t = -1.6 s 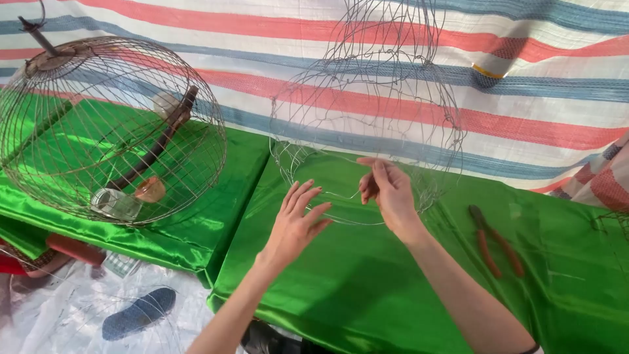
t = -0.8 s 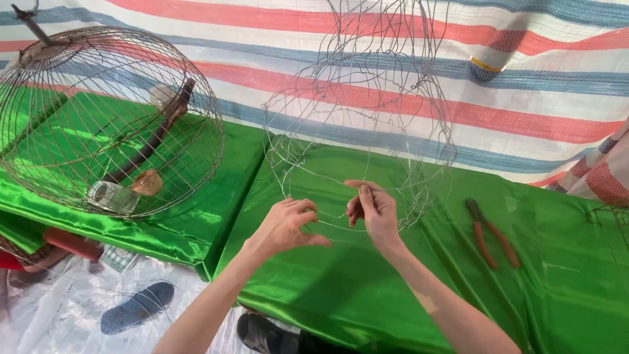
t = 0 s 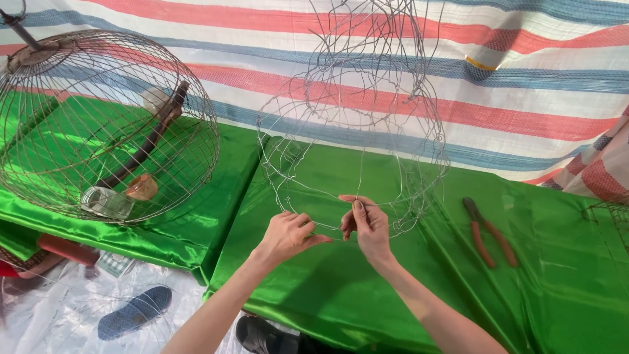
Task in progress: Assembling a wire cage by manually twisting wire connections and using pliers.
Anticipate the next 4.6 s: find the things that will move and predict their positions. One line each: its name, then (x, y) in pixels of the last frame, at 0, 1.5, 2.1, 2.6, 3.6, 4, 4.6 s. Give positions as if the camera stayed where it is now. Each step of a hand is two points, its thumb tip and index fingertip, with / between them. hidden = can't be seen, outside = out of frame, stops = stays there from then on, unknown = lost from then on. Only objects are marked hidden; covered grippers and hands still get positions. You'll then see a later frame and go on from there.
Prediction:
long loose silver wire strand: (363, 152) (364, 153) (364, 150) (364, 140) stops
left hand: (329, 239)/(307, 235) (352, 213)/(359, 207) (350, 213)/(359, 215) (348, 211)/(356, 211) (349, 210)/(355, 209) (348, 208)/(354, 206) (343, 211)/(355, 204)
right hand: (357, 204)/(343, 197) (366, 214)/(354, 198) (383, 251)/(370, 229) (370, 143)/(366, 134) (370, 140)/(366, 143) (371, 140)/(366, 142) (361, 218)/(359, 207)

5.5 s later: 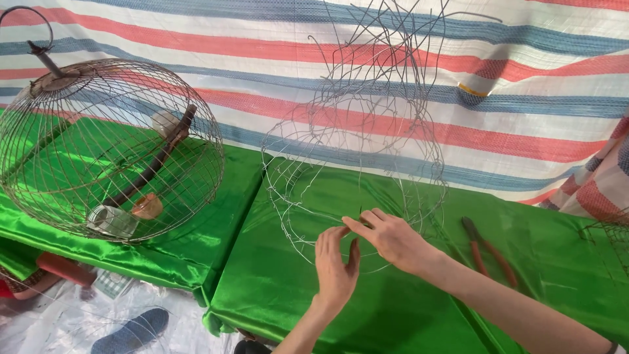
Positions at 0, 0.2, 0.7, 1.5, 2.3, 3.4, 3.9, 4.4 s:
long loose silver wire strand: (361, 152) (366, 155) (389, 147) (397, 160) (402, 162) stops
left hand: (355, 241)/(350, 228) (370, 258)/(364, 248) (366, 260)/(361, 262) (364, 263)/(360, 264) (362, 261)/(363, 263) (317, 221)/(331, 218) (310, 227)/(320, 220) (296, 222)/(271, 199)
right hand: (382, 230)/(347, 218) (380, 229)/(348, 215) (383, 231)/(350, 216) (352, 229)/(335, 213) (353, 244)/(336, 205) (381, 232)/(357, 220) (403, 242)/(396, 229) (417, 238)/(414, 218)

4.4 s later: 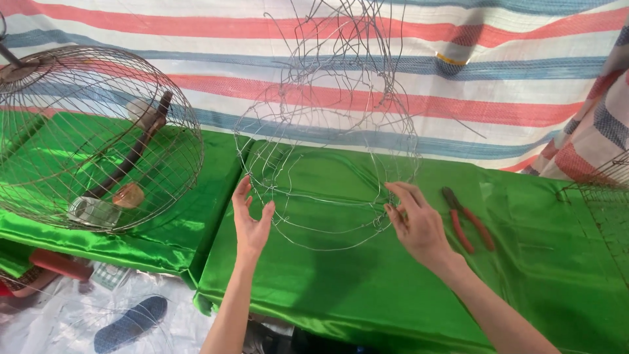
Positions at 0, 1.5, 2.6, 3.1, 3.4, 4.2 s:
long loose silver wire strand: (376, 140) (376, 140) (369, 133) (366, 134) (370, 122) (372, 143)
left hand: (272, 201)/(246, 180) (215, 152)/(214, 145) (301, 217)/(278, 180) (315, 211)/(315, 201) (311, 209)/(314, 207) (317, 219)/(317, 200)
right hand: (390, 209)/(387, 190) (443, 142)/(444, 132) (365, 186)/(353, 164) (359, 213)/(343, 199) (330, 234)/(335, 205) (352, 184)/(340, 184)

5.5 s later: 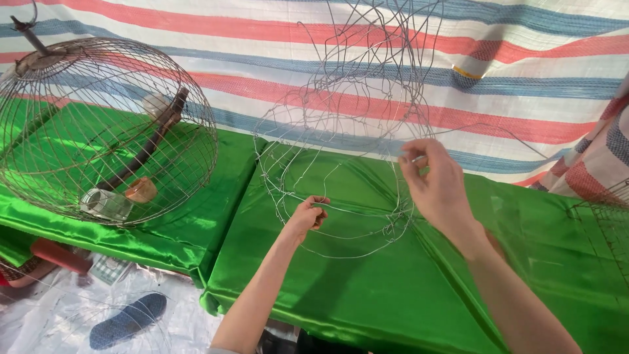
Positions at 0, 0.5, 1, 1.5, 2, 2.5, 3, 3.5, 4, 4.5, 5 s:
unfinished silver wire cage frame: (346, 141) (349, 139) (349, 140) (353, 140) (353, 139) (355, 139) (354, 138) (356, 139) stops
long loose silver wire strand: (405, 148) (395, 144) (400, 147) (399, 143) (401, 139) (403, 138) (404, 140) (407, 136) (403, 136) (412, 129) (411, 128)
left hand: (319, 211)/(328, 202) (319, 211)/(328, 197) (319, 212)/(325, 196) (315, 213)/(304, 193) (301, 227)/(278, 223) (304, 232)/(298, 219) (303, 232)/(297, 223) (304, 231)/(303, 221) (301, 230)/(301, 219) (302, 227)/(301, 222) (304, 225)/(302, 221)
right hand: (406, 161)/(404, 151) (347, 237)/(337, 233) (326, 192)/(318, 184) (329, 214)/(326, 209) (329, 219)/(331, 216) (329, 220)/(339, 216) (335, 208)/(343, 207) (350, 214)/(349, 207) (344, 227)/(345, 217) (336, 189)/(346, 197) (350, 178)/(358, 186)

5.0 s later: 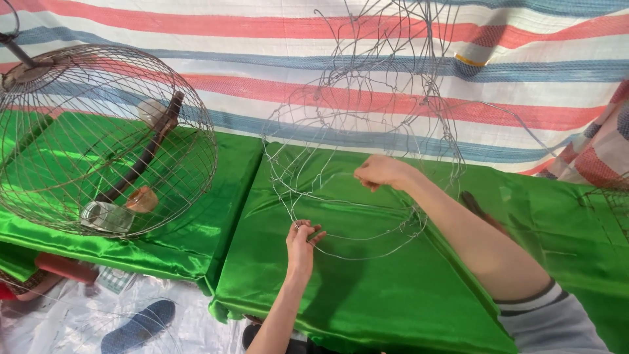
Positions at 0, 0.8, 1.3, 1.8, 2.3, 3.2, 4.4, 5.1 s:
long loose silver wire strand: (418, 123) (393, 139) (387, 145) (388, 149) (382, 151) (385, 149) (395, 150) (394, 149)
left hand: (311, 229)/(309, 225) (312, 226)/(312, 224) (313, 217)/(303, 215) (347, 221)/(356, 213) (355, 238)/(353, 228) (361, 236)/(358, 228) (388, 223)/(394, 225) (392, 224)/(394, 218)
right hand: (356, 178)/(364, 186) (321, 180)/(332, 215) (344, 252)/(354, 270) (341, 249)/(342, 263) (366, 206)/(365, 187) (355, 207)/(355, 205) (398, 204)/(387, 195) (386, 204)/(388, 207)

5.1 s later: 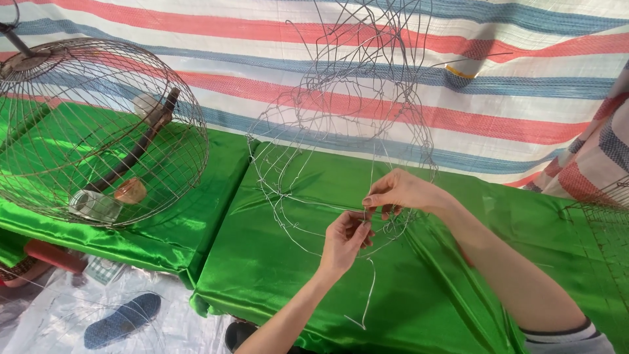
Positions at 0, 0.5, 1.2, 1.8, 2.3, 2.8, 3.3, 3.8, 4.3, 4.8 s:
right hand: (362, 205)/(365, 209) (364, 191)/(365, 197) (363, 168)/(363, 182) (361, 161)/(367, 169) (362, 195)/(362, 196) (364, 202)/(364, 206) (364, 203)/(364, 207) (363, 200)/(362, 208) (364, 200)/(364, 209) (364, 180)/(355, 197)

